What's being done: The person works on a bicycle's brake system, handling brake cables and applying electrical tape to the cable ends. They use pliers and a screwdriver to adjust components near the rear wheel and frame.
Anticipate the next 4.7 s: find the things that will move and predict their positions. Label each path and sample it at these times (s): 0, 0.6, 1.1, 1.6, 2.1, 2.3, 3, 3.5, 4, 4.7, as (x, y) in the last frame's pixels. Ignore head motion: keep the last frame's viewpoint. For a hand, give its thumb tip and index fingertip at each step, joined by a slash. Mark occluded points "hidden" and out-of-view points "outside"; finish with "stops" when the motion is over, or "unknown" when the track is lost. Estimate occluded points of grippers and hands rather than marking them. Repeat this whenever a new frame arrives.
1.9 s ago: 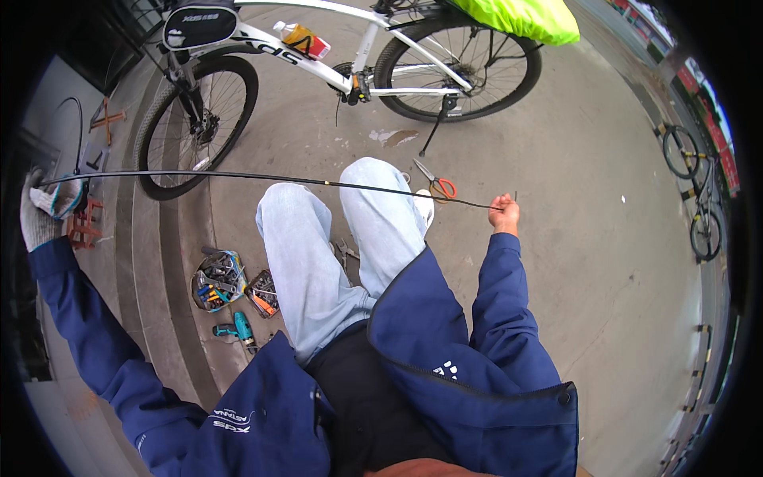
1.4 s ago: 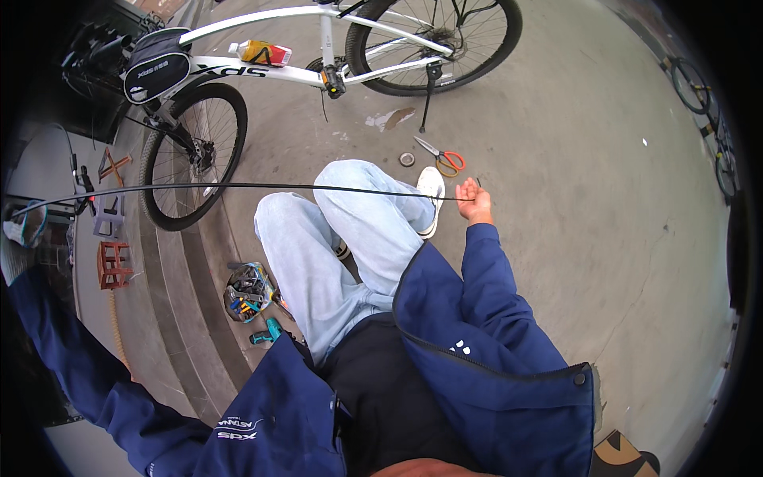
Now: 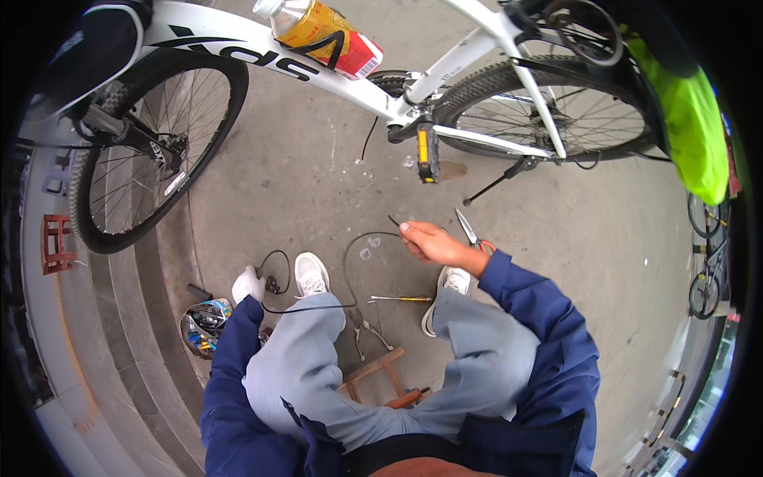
long black brake hose with lever: (331, 306) (326, 246) (325, 242) (327, 246) (325, 246) (326, 246) (320, 237) (313, 233) (304, 225) (314, 204)
spare grey work glove with blue cuff: hidden hidden (352, 295) (345, 301) (354, 297) (353, 299) (350, 288) (343, 278) (328, 275) (344, 249)
left hand: (262, 277)/(254, 274) (311, 200)/(305, 195) (367, 254)/(360, 258) (369, 260)/(362, 264) (366, 253)/(361, 254) (369, 255)/(365, 257) (363, 244)/(360, 243) (350, 232)/(345, 233) (335, 232)/(333, 234) (349, 211)/(353, 206)
right hand: (401, 227)/(407, 245) (363, 233)/(355, 236) (364, 231)/(358, 222) (372, 223)/(371, 214) (371, 226)/(365, 219) (376, 223)/(367, 222) (363, 231)/(357, 229) (369, 153)/(371, 151) (369, 152)/(373, 156) (363, 155)/(359, 165)

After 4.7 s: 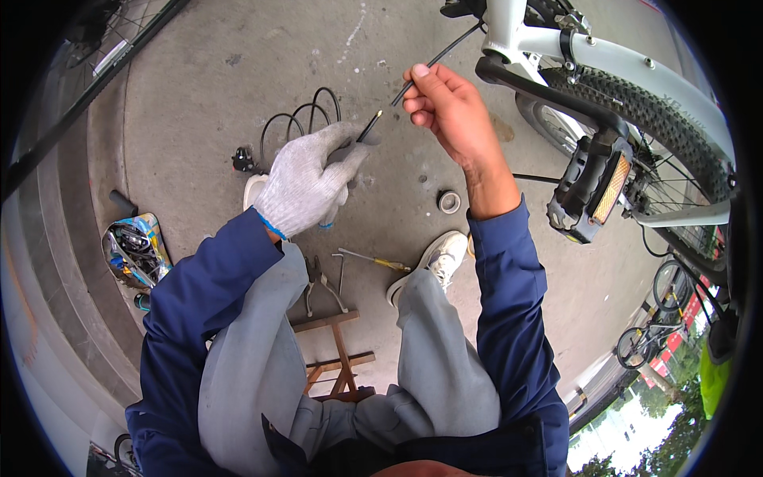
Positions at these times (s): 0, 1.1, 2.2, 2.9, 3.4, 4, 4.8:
long black brake hose with lever: (300, 119) (314, 117) (317, 114) stops
spare grey work glove with blue cuff: (330, 212) (344, 207) (346, 202) stops
left hand: (359, 154)/(365, 141) (370, 146)/(373, 138) stops

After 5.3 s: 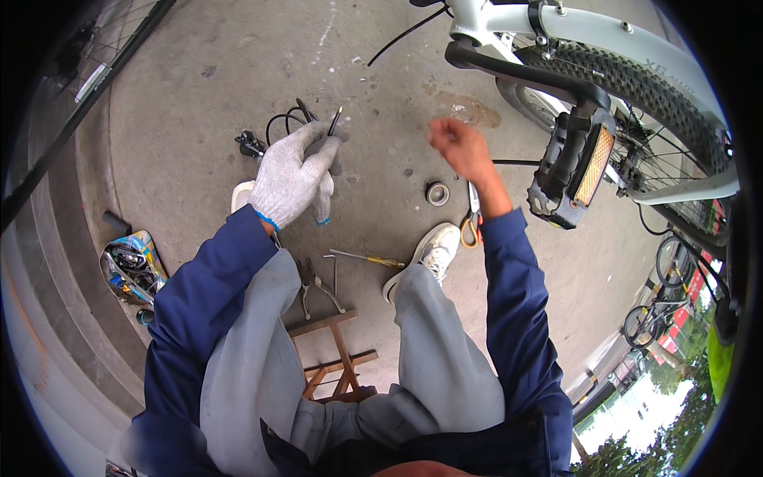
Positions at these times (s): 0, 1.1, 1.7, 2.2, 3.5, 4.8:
long black brake hose with lever: (287, 117) (297, 103) (299, 110) (296, 117) (298, 112) (290, 93)
roll of black electrical tape: (438, 192) (377, 116) (371, 134) (366, 132) (369, 134) (371, 91)
spare grey work glove with blue cuff: (323, 203) (334, 186) (330, 199) (334, 203) (332, 201) (351, 140)
left hand: (332, 142)/(339, 140) (343, 127)/(341, 124) (353, 142)/(340, 136) (341, 136)/(345, 139) (342, 139)/(341, 122) (356, 90)/(355, 84)
right hand: (429, 140)/(433, 125) (377, 131)/(386, 112) (372, 147)/(378, 128) (369, 151)/(377, 130) (371, 152)/(380, 131) (378, 68)/(386, 56)

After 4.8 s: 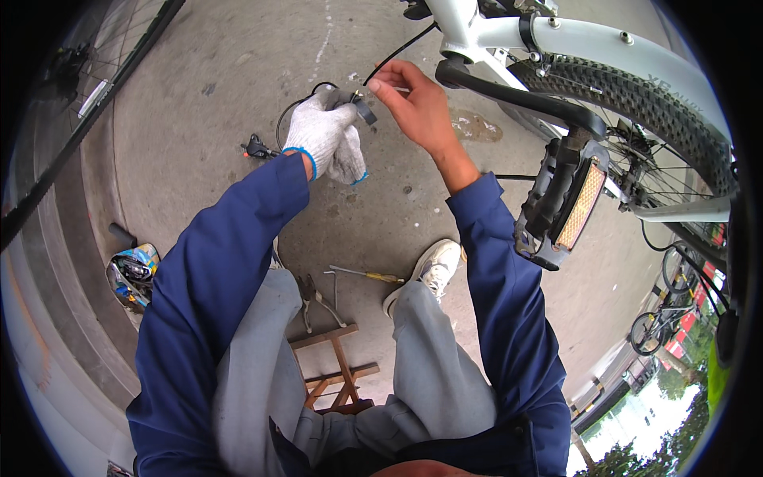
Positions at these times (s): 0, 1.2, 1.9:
long black brake hose with lever: (286, 113) (315, 131) (312, 132)
short black bicycle cable housing: (397, 51) (394, 72) (393, 68)
roll of black electrical tape: (365, 111) (381, 153) (371, 146)
spare grey work glove with blue cuff: (348, 160) (351, 229) (351, 224)
left hand: (352, 109)/(351, 102) (349, 168)/(353, 142) (343, 152)/(348, 137)
right hand: (372, 86)/(381, 73) (376, 93)/(360, 102) (372, 87)/(357, 95)

